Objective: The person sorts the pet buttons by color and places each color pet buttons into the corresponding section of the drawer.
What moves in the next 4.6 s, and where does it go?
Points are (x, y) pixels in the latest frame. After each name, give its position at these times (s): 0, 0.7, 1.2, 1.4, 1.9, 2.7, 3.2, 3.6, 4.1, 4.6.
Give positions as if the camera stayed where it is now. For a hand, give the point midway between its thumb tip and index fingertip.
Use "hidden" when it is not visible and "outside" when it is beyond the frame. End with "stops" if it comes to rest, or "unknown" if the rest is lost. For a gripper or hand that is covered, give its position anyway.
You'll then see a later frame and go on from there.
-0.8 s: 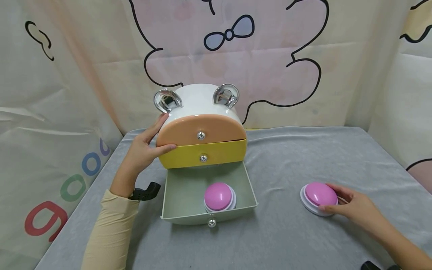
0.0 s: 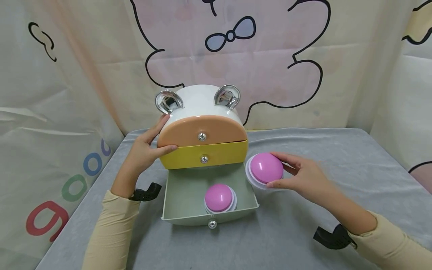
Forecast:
pink pet button with white base: (265, 171) (210, 186) (187, 194) (186, 193) (189, 197) (196, 190) (200, 184) (203, 183) (202, 178) (201, 177)
right hand: (271, 168) (214, 184) (192, 191) (190, 191) (193, 195) (198, 187) (201, 180) (207, 182) (217, 178) (212, 219)

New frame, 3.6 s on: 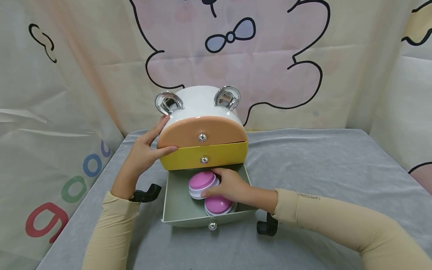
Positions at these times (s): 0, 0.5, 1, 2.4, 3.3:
green drawer with silver knob: (209, 200) (209, 200) (209, 200) (207, 192) (207, 180)
right hand: (208, 183) (217, 179) (212, 220) (209, 215) (208, 193)

